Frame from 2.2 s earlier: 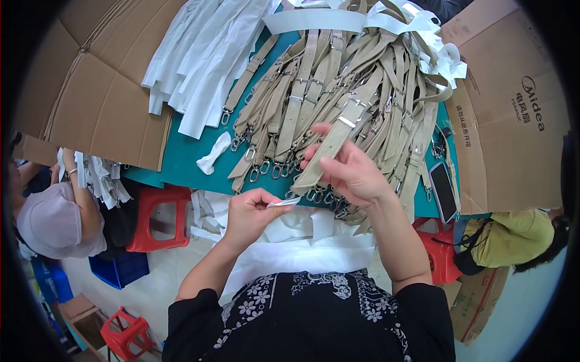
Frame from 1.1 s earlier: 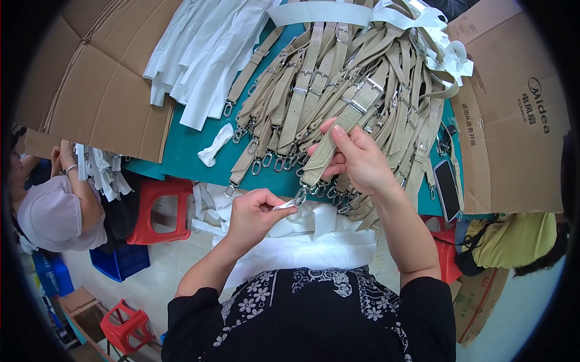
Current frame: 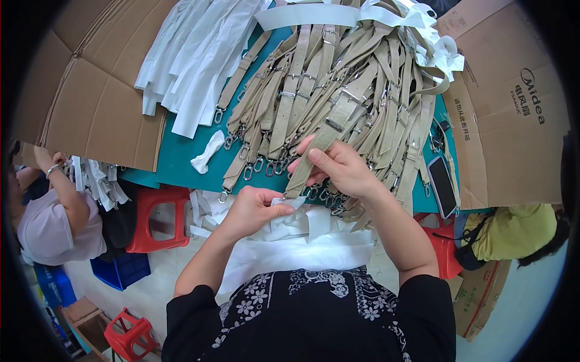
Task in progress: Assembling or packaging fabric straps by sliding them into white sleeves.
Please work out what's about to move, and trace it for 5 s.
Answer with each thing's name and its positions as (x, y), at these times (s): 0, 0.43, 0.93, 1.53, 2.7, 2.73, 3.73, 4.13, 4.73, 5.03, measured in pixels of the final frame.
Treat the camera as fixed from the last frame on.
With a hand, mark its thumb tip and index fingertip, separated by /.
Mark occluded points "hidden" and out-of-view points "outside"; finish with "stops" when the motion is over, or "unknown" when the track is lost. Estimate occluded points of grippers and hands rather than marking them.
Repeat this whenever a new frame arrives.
beige strap with metal clasps: (343, 113) (344, 109) (341, 116) (364, 115) (447, 98) (434, 103) (320, 105) (329, 132) (319, 131) (312, 130)
white fabric sleeve: (288, 205) (279, 199) (273, 195) (288, 159) (244, 157) (251, 165) (241, 188) (237, 196) (240, 203) (235, 204)
left hand: (290, 212)/(289, 206) (280, 201)/(272, 183) (271, 184)/(267, 185) (250, 209)/(261, 177) (118, 249)/(113, 246) (126, 243)/(120, 237) (229, 184)/(235, 175) (219, 197)/(216, 195) (227, 203)/(223, 201) (220, 203)/(215, 199)
right hand: (313, 147)/(298, 151) (304, 152)/(292, 154) (300, 166)/(289, 163) (327, 137)/(317, 124) (438, 98)/(427, 87) (412, 108)/(402, 98) (261, 168)/(255, 156) (273, 192)/(270, 184) (247, 199)/(244, 189) (270, 161)/(268, 155)

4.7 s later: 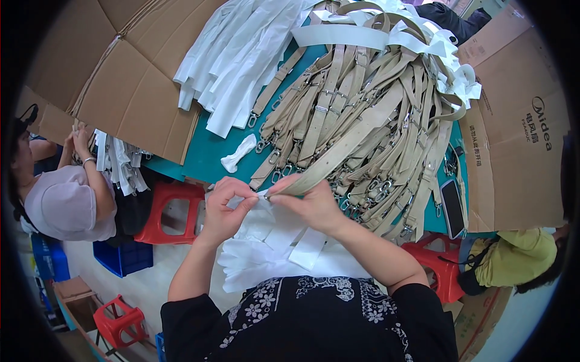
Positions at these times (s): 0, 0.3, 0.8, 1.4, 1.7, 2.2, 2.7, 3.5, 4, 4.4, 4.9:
beige strap with metal clasps: (349, 145) (342, 143) (341, 143) (326, 145) (297, 162) (274, 186) (267, 201) hidden hidden hidden hidden
white fabric sleeve: (260, 206) (255, 207) (251, 211) (252, 210) (251, 211) (253, 211) (256, 215) (333, 273) (314, 263) stops
white fabric sleeve: hidden hidden hidden hidden hidden hidden hidden hidden hidden (327, 232) (210, 203)
left hand: (254, 202)/(251, 199) (247, 201)/(243, 197) (239, 202)/(237, 202) (236, 196)/(234, 196) (237, 197)/(235, 197) (241, 196)/(239, 194) (249, 204)/(242, 194) (251, 203)/(247, 197) (235, 156)/(227, 155) (300, 244)/(319, 250) (143, 178)/(155, 173)
right hand: (277, 199)/(275, 190) (302, 167)/(299, 161) (277, 183)/(277, 178) (277, 168)/(270, 164) (274, 177)/(264, 161) (283, 169)/(272, 160) (258, 203)/(248, 189) (434, 264)/(431, 264) (424, 244)/(424, 242) (406, 241)/(407, 242) (415, 187)/(416, 185)

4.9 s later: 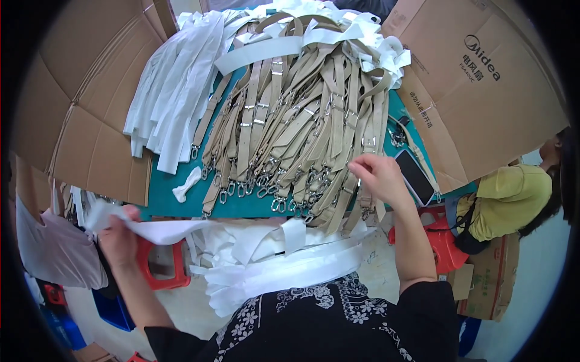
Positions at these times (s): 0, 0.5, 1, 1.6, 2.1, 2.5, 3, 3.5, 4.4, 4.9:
beige strap with metal clasps: hidden (335, 106) (321, 124) (320, 104) (314, 112) (305, 119) (299, 123) (277, 137) (249, 139) (255, 144)
white fabric sleeve: (168, 231) (105, 285) (254, 217) (244, 213) (252, 220) (247, 220) (245, 213) (242, 218) (204, 218) (219, 217)
left hand: (109, 218)/(119, 214) (39, 194)/(44, 175) (254, 198)/(258, 202) (240, 209)/(245, 204) (246, 220)/(247, 216) (245, 223)/(244, 215) (243, 216)/(244, 208) (241, 200)/(247, 207) (200, 205)/(210, 200) (214, 201)/(224, 198)
right hand: (355, 166)/(358, 165) (334, 108)/(344, 115) (308, 142)/(297, 146) (321, 110)/(302, 120) (298, 131)/(285, 138) (282, 151)/(284, 136) (272, 162)/(274, 146) (250, 198)/(252, 197) (222, 181)/(221, 186) (223, 196)/(224, 193)

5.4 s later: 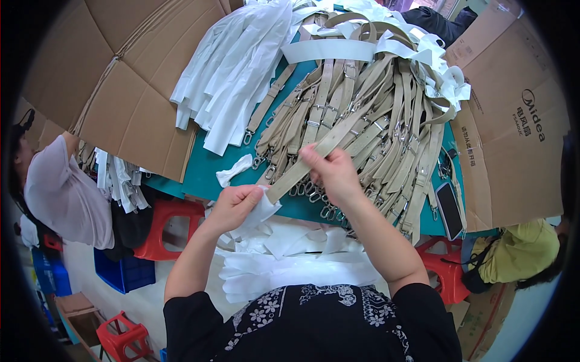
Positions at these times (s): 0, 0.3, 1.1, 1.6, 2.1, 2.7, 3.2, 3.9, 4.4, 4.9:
beige strap with metal clasps: (340, 133) (348, 148) (303, 160) (312, 126) (241, 154) (285, 161) (288, 168) (248, 189) (265, 188) (273, 194)
white fabric sleeve: (260, 212) (246, 221) (239, 220) (227, 217) (158, 226) (238, 216) (243, 216) (232, 218) (246, 214) (249, 225)
left hand: (260, 192)/(266, 196) (245, 205)/(252, 205) (235, 199)/(242, 200) (214, 190)/(230, 188) (128, 182)/(133, 198) (243, 182)/(256, 184) (240, 198)/(247, 192) (229, 192)/(232, 187) (243, 192)/(244, 190) (252, 206)/(254, 199)
right hand: (303, 155)/(299, 156) (277, 183)/(272, 177) (342, 120)/(314, 119) (344, 77)/(319, 79) (275, 116)/(262, 113) (286, 149)/(269, 142) (291, 150)/(277, 149) (244, 197)/(242, 184) (261, 197)/(261, 188) (266, 207)/(260, 206)

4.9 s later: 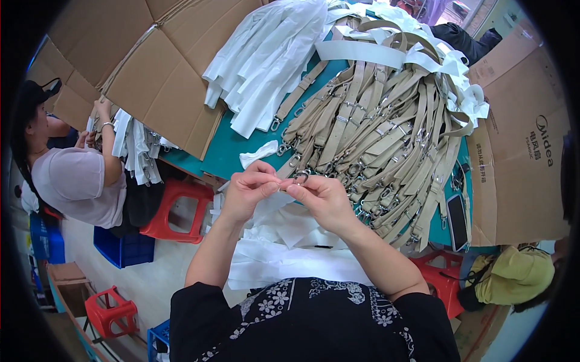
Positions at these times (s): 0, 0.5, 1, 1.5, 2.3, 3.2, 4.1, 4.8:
white fabric sleeve: (272, 206) (366, 238) (345, 280) (319, 263) stops
beige strap with metal clasps: hidden hidden hidden hidden (359, 116) (357, 108) (377, 127) (361, 120)
white fabric sleeve: hidden hidden hidden hidden (354, 236) hidden (313, 206) (314, 205)
left hand: (276, 189)/(278, 182) (252, 242)/(245, 227) (305, 257)/(321, 251) (257, 157)/(254, 145) (331, 233)/(343, 229) unknown
right hand: (291, 191)/(285, 190) (485, 223)/(481, 214) (431, 282)/(429, 284) (416, 255)/(413, 256) (322, 144)/(342, 141) (360, 117)/(354, 122) (358, 161)/(353, 155) (341, 169)/(339, 165)

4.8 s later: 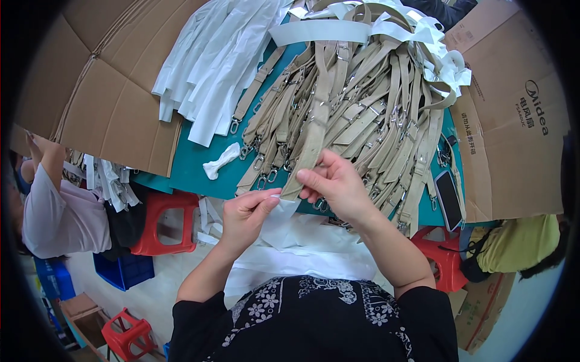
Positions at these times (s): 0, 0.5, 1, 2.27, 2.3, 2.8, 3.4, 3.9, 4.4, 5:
beige strap with metal clasps: (319, 110) (308, 111) (296, 117) (289, 116) (288, 117) (285, 105) (283, 131) (287, 147) (291, 150) (282, 151)
white fabric sleeve: (281, 213) (278, 210) (249, 214) (249, 212) (249, 212) (244, 213) (237, 210) (234, 218) (240, 214) (254, 213)
left hand: (277, 201)/(277, 192) (274, 192)/(276, 180) (241, 191)/(245, 185) (242, 196)/(245, 185) (242, 196)/(245, 186) (234, 198)/(241, 193) (226, 192)/(234, 185) (229, 199)/(237, 196) (234, 202)/(238, 195) (245, 203)/(244, 201)
right hand: (302, 170)/(302, 165) (281, 191)/(280, 187) (256, 195)/(256, 197) (259, 191)/(262, 184) (260, 184)/(261, 179) (265, 152)/(259, 155) (245, 186)/(240, 177) (270, 185)/(266, 184) (274, 188)/(270, 183) (282, 162)/(275, 156)

